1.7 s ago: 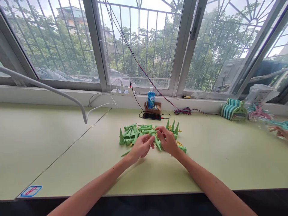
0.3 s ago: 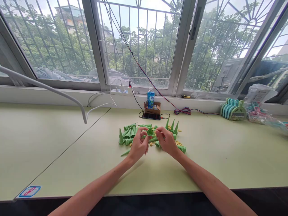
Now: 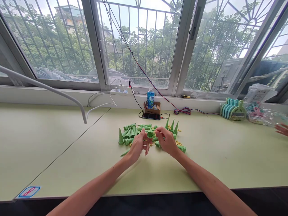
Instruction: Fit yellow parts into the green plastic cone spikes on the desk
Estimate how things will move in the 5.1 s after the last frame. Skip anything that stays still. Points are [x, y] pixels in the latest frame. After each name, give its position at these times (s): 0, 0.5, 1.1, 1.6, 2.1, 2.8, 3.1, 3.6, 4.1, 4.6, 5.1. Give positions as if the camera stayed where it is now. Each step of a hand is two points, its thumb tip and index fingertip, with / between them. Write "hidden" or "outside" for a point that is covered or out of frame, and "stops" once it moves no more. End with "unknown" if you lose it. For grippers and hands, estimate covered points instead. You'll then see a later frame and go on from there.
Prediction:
green plastic cone spike: [150, 134] [151, 135] [150, 132] [150, 130] [150, 132] [151, 133] [152, 132] [152, 134] [155, 139] [152, 134] [152, 132]
left hand: [146, 129]/[150, 140] [149, 131]/[152, 140] [154, 135]/[149, 141] [154, 138]/[151, 139] [155, 138]/[155, 135] [154, 137]/[155, 134] [153, 136]/[152, 131] [150, 131]/[153, 142] [155, 136]/[151, 142] [155, 139]/[154, 135] [155, 137]/[151, 135]
right hand: [157, 131]/[155, 134] [156, 132]/[155, 135] [156, 132]/[157, 136] [156, 131]/[158, 137] stops

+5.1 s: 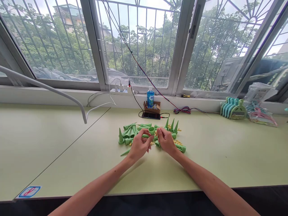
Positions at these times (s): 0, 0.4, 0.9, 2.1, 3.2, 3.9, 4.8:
left hand: [155, 136]/[151, 134] [148, 129]/[154, 143] [150, 132]/[159, 144] [158, 142]/[158, 131] [154, 138]/[155, 130] [152, 132]/[153, 143] [156, 137]/[154, 134]

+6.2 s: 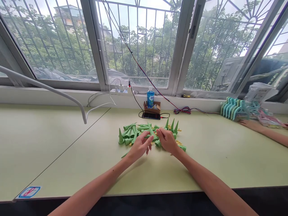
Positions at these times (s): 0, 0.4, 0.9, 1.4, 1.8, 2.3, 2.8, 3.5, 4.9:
left hand: [155, 136]/[154, 138] [155, 139]/[157, 133] [154, 138]/[158, 133] [151, 132]/[151, 140] [151, 131]/[153, 145] [156, 138]/[153, 144] [156, 140]/[153, 142] [154, 136]/[151, 135] [156, 139]/[156, 135]

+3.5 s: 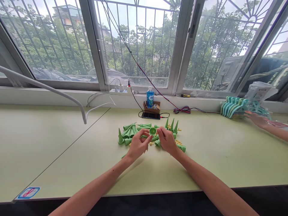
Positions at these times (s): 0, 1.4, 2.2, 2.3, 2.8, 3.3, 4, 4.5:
green plastic cone spike: [153, 131] [151, 132] [154, 131] [154, 131] [153, 136] [154, 138] [151, 134] [151, 133]
left hand: [154, 136]/[151, 135] [156, 139]/[156, 135] [152, 134]/[152, 133] [152, 133]/[153, 137] [152, 132]/[153, 143] [156, 137]/[152, 140] [156, 139]/[152, 134] [149, 131]/[150, 139]

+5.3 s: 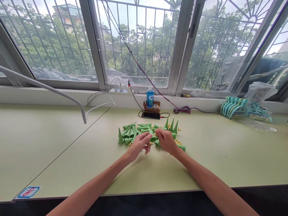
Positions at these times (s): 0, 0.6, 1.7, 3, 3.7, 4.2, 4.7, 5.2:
left hand: [153, 135]/[150, 141] [155, 138]/[156, 134] [152, 133]/[153, 141] [153, 135]/[150, 133] [153, 133]/[153, 140] [156, 139]/[155, 136] [151, 133]/[149, 133] [154, 133]/[152, 142]

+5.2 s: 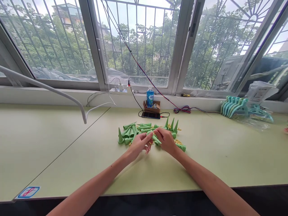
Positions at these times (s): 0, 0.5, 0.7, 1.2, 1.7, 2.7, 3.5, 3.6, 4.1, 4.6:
left hand: [154, 133]/[152, 142] [155, 136]/[149, 137] [156, 137]/[150, 134] [155, 137]/[150, 132] [149, 129]/[152, 140] [156, 139]/[155, 135] [152, 132]/[152, 142] [152, 132]/[152, 142] [156, 138]/[151, 137] [156, 139]/[152, 134]

